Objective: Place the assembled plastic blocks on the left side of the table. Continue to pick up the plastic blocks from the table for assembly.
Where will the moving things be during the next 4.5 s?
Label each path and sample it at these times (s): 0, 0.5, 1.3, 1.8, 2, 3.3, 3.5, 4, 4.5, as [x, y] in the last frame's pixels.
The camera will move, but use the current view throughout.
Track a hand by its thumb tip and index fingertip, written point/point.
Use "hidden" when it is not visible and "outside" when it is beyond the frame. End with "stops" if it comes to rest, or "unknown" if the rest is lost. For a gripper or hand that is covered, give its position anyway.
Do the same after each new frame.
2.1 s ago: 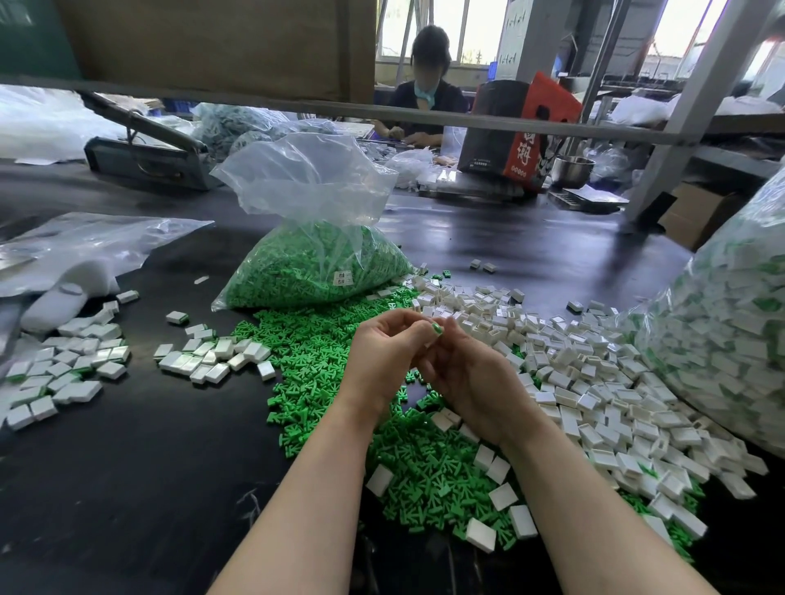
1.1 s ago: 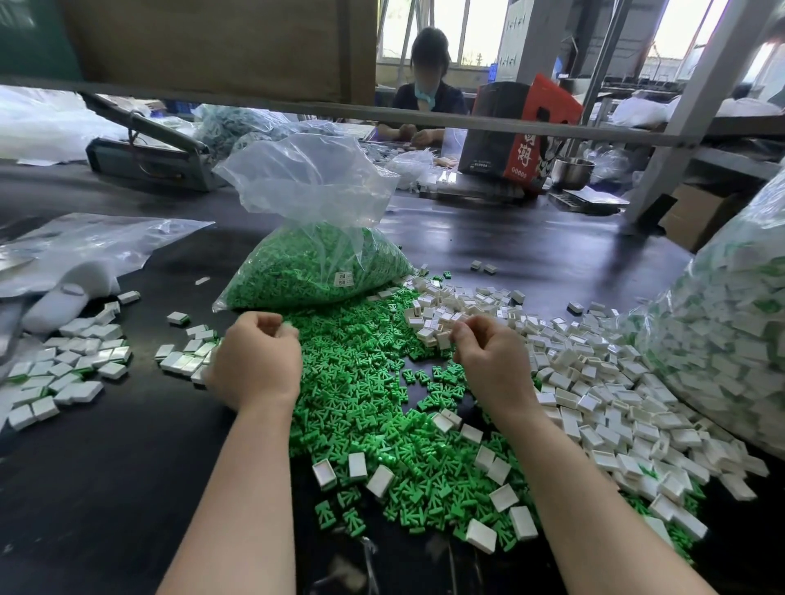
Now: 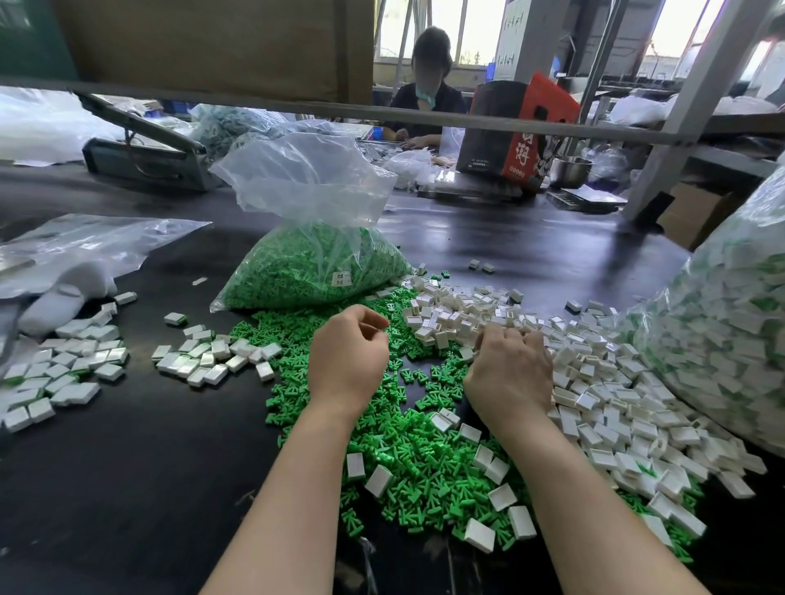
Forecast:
small white plastic piece: hidden [426, 327] [414, 325] [412, 318] [411, 314] [423, 319] [424, 322] stops
left hand: [383, 328]/[389, 325] [423, 344]/[424, 332] [423, 336]/[412, 320] [417, 322]/[409, 310] [414, 318]/[406, 309] [430, 328]/[422, 321] [432, 330]/[425, 325] [432, 329]/[424, 325] [426, 331]/[424, 329]
right hand: [491, 354]/[484, 337] [428, 343]/[430, 319] [412, 374]/[429, 364] [428, 352]/[437, 349] [434, 328]/[435, 315] [446, 317]/[442, 303] [449, 311]/[450, 304] [435, 318]/[441, 310] [436, 326]/[435, 319]

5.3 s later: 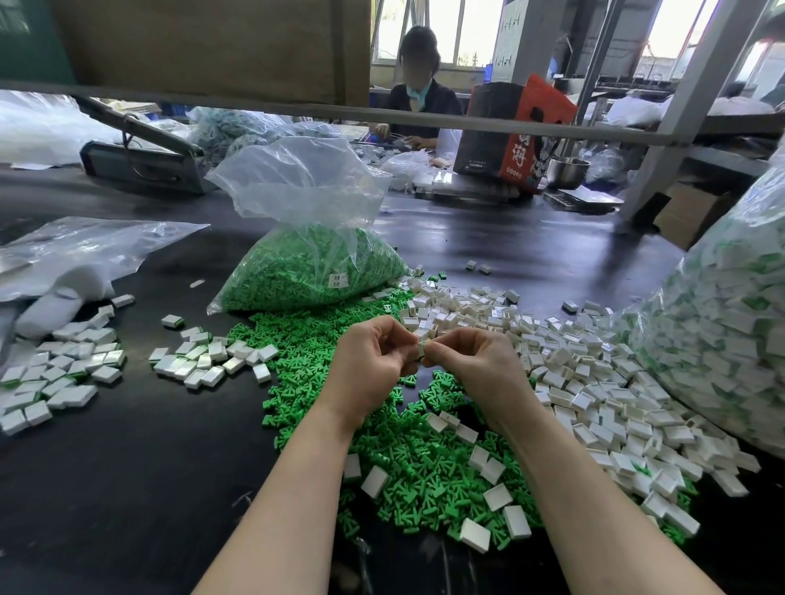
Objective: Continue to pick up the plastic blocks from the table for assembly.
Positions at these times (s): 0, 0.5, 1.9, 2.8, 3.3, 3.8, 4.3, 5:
small white plastic piece: [418, 348] [421, 339] [422, 332] [424, 337] hidden hidden hidden hidden
green plastic clip: [422, 356] [426, 343] [430, 329] hidden hidden hidden hidden [436, 336]
left hand: [413, 353]/[417, 351] [418, 345]/[424, 332] [424, 336]/[428, 328] [418, 330]/[423, 342] [424, 338]/[431, 359] [421, 343]/[429, 353] [419, 339]/[421, 361] [434, 341]/[436, 332]
right hand: [424, 347]/[424, 352] [425, 341]/[426, 341] [434, 333]/[433, 328] [431, 331]/[432, 359] [426, 343]/[428, 367] [422, 353]/[422, 376] [423, 345]/[418, 368] [445, 312]/[419, 369]

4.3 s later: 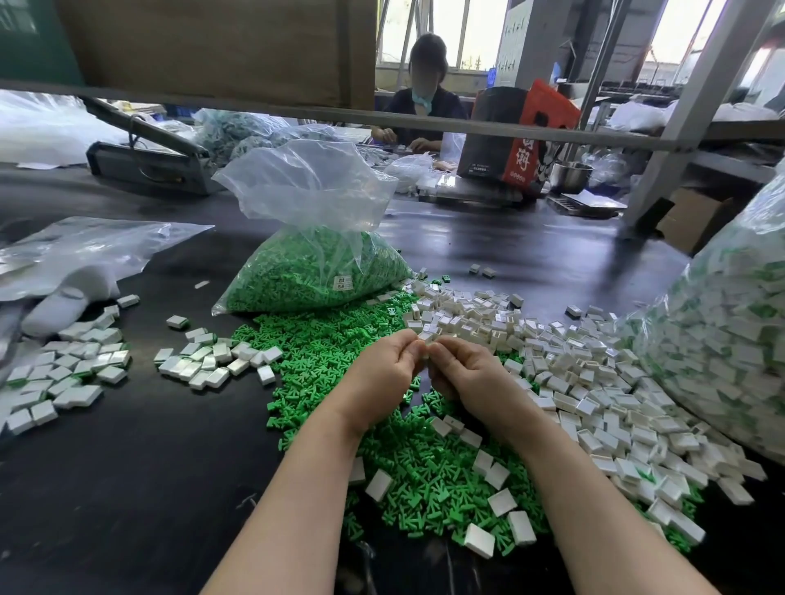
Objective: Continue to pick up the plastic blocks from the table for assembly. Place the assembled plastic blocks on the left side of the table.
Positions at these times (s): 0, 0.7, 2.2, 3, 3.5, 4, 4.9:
white plastic block shell: hidden [445, 358] hidden hidden [430, 349] [431, 344] [308, 352]
left hand: [423, 343]/[425, 365] [438, 345]/[440, 336] [429, 342]/[439, 351] [441, 342]/[437, 354] [429, 343]/[433, 349] [432, 338]/[434, 334] [262, 357]/[262, 339]
right hand: [427, 348]/[422, 372] [450, 316]/[423, 373] [431, 326]/[402, 345] [428, 336]/[406, 345] [439, 319]/[401, 358] [442, 324]/[417, 347] [455, 352]/[455, 340]

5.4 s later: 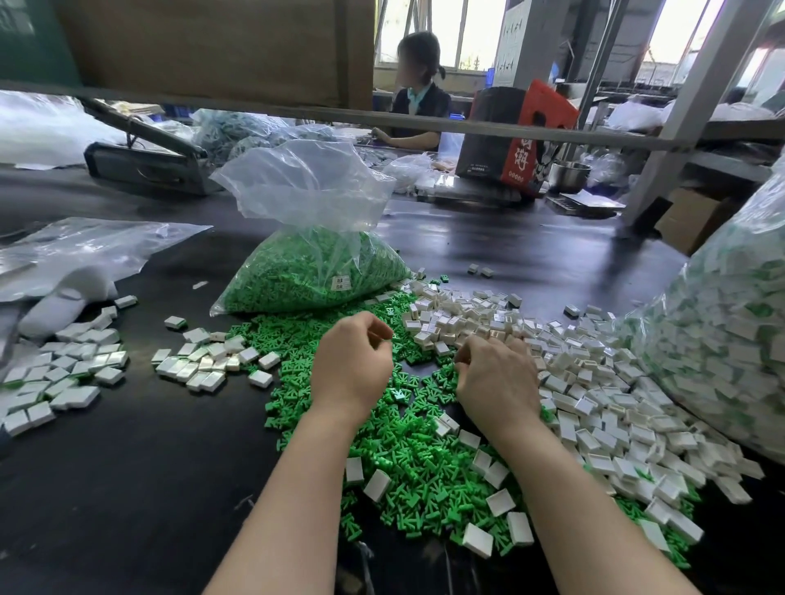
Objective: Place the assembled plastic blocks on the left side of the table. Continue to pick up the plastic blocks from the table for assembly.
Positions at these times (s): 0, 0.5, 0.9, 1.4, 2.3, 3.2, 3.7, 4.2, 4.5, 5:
small white plastic piece: hidden [431, 344] [424, 335] [407, 316] [428, 321] [427, 321] [424, 347] [425, 349] [425, 349] [417, 327]
green plastic clip: hidden hidden hidden hidden [437, 320] [432, 323] [428, 353] [429, 353] [429, 353] [438, 330]
left hand: [386, 338]/[392, 334] [443, 365]/[449, 341] [421, 334]/[413, 338] [406, 333]/[400, 313] [430, 332]/[428, 320] [428, 333]/[426, 320] [424, 351]/[426, 342] [423, 357]/[426, 348] [422, 358]/[428, 347] [418, 339]/[417, 327]
right hand: [463, 356]/[461, 352] [433, 344]/[437, 333] [437, 351]/[430, 335] [417, 385]/[422, 381] [442, 320]/[445, 316] [434, 327]/[436, 319] [429, 347]/[428, 352] [428, 353]/[431, 357] [428, 354]/[431, 358] [440, 335]/[443, 331]

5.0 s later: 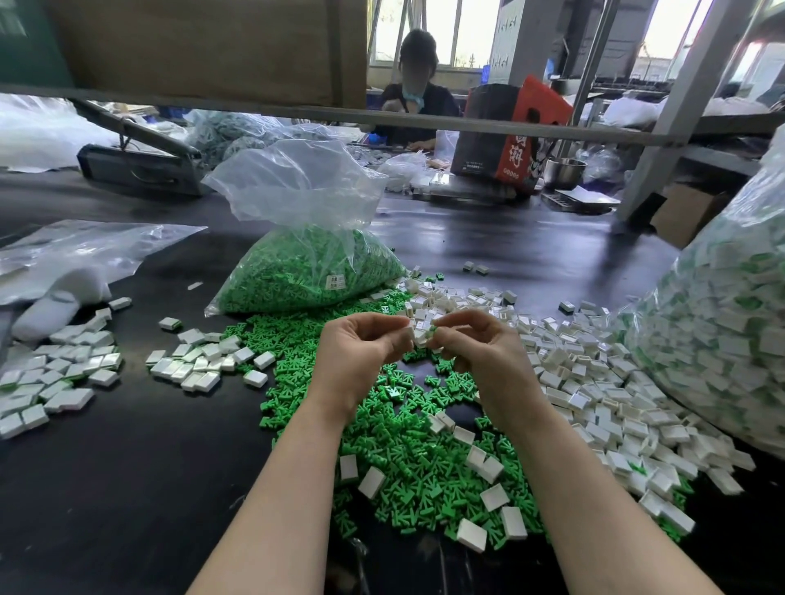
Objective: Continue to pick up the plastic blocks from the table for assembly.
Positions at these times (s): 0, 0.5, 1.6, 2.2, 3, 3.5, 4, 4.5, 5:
small white plastic piece: [411, 325] [416, 328] [419, 359] hidden hidden hidden hidden hidden hidden
left hand: [412, 337]/[411, 325] [420, 337]/[417, 329] [416, 363]/[419, 357] [410, 366]/[426, 359] [428, 337]/[433, 329] [435, 334]/[444, 326] [440, 340]/[449, 329] stops
right hand: [434, 333]/[437, 329] [427, 333]/[432, 327] [421, 363]/[424, 368] [422, 367]/[423, 370] [448, 313]/[413, 365] [445, 311]/[416, 347] [449, 308]/[413, 337] stops

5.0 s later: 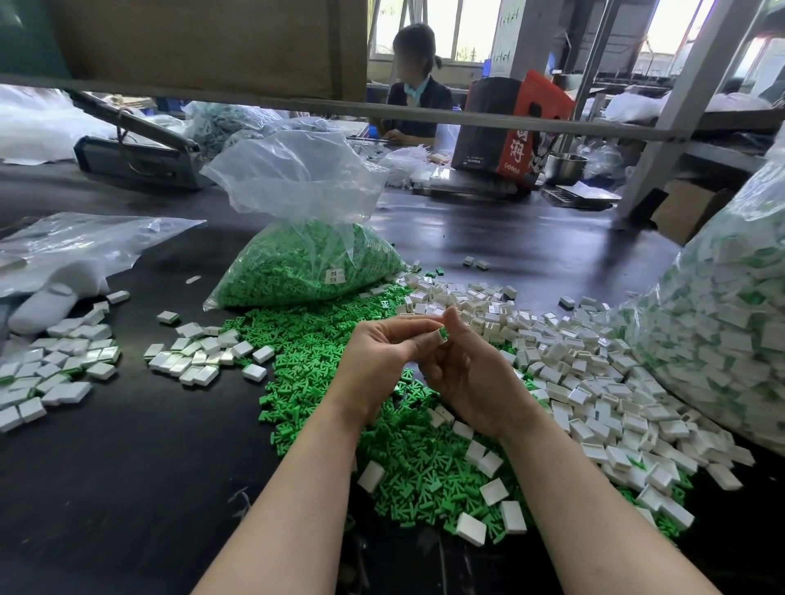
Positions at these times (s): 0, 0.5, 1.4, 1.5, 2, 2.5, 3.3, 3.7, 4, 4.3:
left hand: [439, 337]/[449, 327] [444, 339]/[457, 337] [431, 340]/[441, 345] [431, 340]/[436, 347] [429, 337]/[430, 348] [428, 332]/[431, 342] [435, 333]/[432, 341] [444, 332]/[434, 346] [436, 330]/[434, 341] [433, 333]/[438, 337]
right hand: [445, 307]/[411, 333] [454, 301]/[441, 363] [435, 312]/[415, 350] [430, 316]/[417, 354] [428, 317]/[402, 353] [427, 321]/[415, 353] [420, 319]/[408, 356] [426, 327]/[413, 353] [427, 319]/[412, 353] [441, 312]/[420, 360]

